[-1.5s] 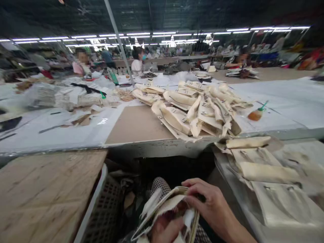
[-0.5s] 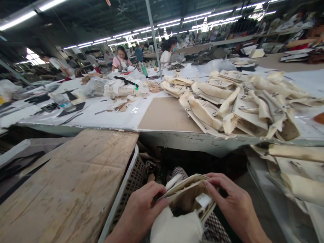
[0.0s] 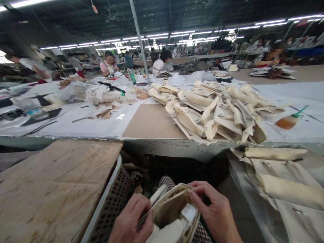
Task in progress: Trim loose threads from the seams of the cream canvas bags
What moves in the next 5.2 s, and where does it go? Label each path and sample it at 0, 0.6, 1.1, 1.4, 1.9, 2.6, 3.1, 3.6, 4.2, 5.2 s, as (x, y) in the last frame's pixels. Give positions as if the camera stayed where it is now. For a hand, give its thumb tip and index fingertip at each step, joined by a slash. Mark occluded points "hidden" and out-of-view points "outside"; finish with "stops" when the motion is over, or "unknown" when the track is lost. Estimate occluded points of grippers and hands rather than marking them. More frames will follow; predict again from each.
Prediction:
cream canvas bag: (173, 215) (175, 214) (184, 211) (186, 210) (189, 210) (189, 211) (188, 213) (178, 216) (184, 211) (164, 204)
left hand: (149, 210)/(151, 216) (161, 202)/(163, 210) (179, 192)/(177, 198) (179, 190)/(177, 200) (187, 187)/(189, 195) (186, 188)/(189, 197) (192, 194)/(188, 195) (186, 180)/(182, 187) (170, 172)/(169, 181) (155, 186)/(157, 182)
right hand: (192, 192)/(192, 199) (194, 190)/(193, 196) (195, 191)/(194, 200) (196, 190)/(196, 199) (199, 194)/(197, 199) (201, 195)/(199, 200) (199, 192)/(198, 198) outside/(185, 237) (198, 201)/(198, 219) (180, 205)/(173, 192)

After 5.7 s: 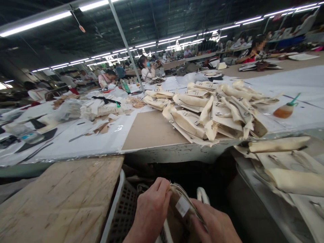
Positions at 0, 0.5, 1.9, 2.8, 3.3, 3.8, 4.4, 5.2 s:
cream canvas bag: (179, 217) (183, 216) (197, 224) (197, 221) (196, 221) (186, 217) (188, 216) (186, 218)
left hand: (166, 191)/(170, 194) (167, 193)/(169, 203) (196, 196)/(194, 206) (194, 189)/(197, 193) (193, 192)/(196, 197) (181, 193)/(183, 201) (182, 189)/(182, 197) (178, 204)/(180, 191)
right hand: (197, 217)/(186, 203) (198, 201)/(191, 196) (203, 207)/(194, 195) (202, 200)/(194, 195) (202, 200)/(200, 210) (193, 199)/(185, 202) (196, 200)/(186, 201) (186, 196)/(181, 197)

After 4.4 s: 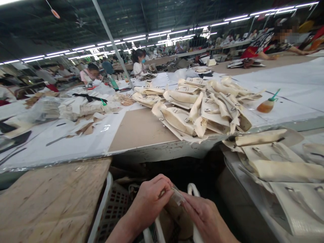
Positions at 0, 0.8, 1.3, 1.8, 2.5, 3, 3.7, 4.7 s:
cream canvas bag: (175, 219) (173, 221) (172, 218) (161, 229) (164, 228) (167, 224) (168, 222) (173, 242)
left hand: (169, 190)/(169, 199) (165, 207)/(167, 194) (167, 194)/(169, 194) (153, 207)/(158, 206) (161, 204)/(163, 205) (162, 198)/(168, 201) (162, 198)/(167, 204) (151, 216)/(157, 225)
right hand: (183, 201)/(173, 203) (174, 197)/(169, 198) (174, 194)/(167, 193) (172, 205)/(163, 202) (167, 197)/(162, 201) (168, 194)/(162, 199) (169, 193)/(160, 197) (178, 207)/(165, 196)

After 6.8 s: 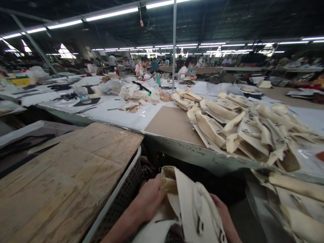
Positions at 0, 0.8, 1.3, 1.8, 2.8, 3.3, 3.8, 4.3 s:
cream canvas bag: (183, 208) (186, 205) (184, 190) (187, 195) (188, 195) (189, 189) (192, 187) (193, 186)
left hand: (167, 188)/(172, 190) (175, 187)/(179, 183) (180, 187)/(180, 173) (178, 183)/(192, 175) (185, 178)/(188, 178) (186, 170)/(190, 176) (188, 166)/(192, 170) (189, 165)/(192, 170)
right hand: (205, 196)/(207, 194) (200, 191)/(197, 188) (196, 186)/(193, 188) (199, 185)/(193, 185) (193, 179)/(189, 179) (197, 180)/(193, 171) (198, 180)/(196, 166) (199, 179)/(196, 166)

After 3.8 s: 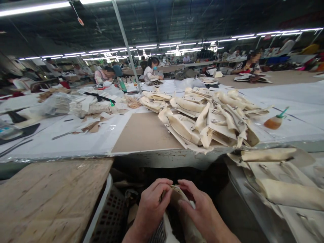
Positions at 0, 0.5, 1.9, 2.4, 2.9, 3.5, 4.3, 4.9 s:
cream canvas bag: (177, 219) (179, 217) (190, 234) (185, 214) (185, 216) (185, 216) (184, 215) (186, 211)
left hand: (168, 190)/(173, 194) (169, 189)/(174, 195) (170, 189)/(173, 194) (169, 190)/(173, 195) (170, 192)/(176, 197) (170, 189)/(174, 195) (170, 186)/(168, 188) (173, 181)/(178, 184)
right hand: (183, 202)/(177, 183) (184, 201)/(178, 184) (185, 189)/(179, 191) (184, 191)/(176, 187) (184, 190)/(176, 186) (185, 189)/(177, 186) (186, 189)/(177, 187) (187, 183)/(178, 183)

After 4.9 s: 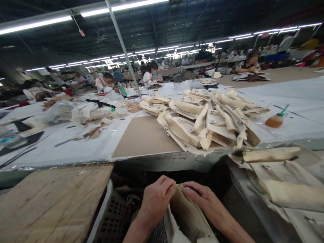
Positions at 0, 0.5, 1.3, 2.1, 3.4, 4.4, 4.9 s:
cream canvas bag: (185, 217) outside outside outside outside outside outside
left hand: (171, 186)/(177, 189) (170, 200)/(172, 206) (169, 227)/(172, 238) (165, 221)/(180, 209) (168, 223)/(184, 214) (179, 219)/(182, 225) (186, 214)/(192, 220)
right hand: (185, 187)/(177, 188) outside/(204, 223) (197, 239)/outside (191, 222)/(188, 225) (188, 216)/(186, 225) (198, 233)/(199, 206) outside/(205, 232)

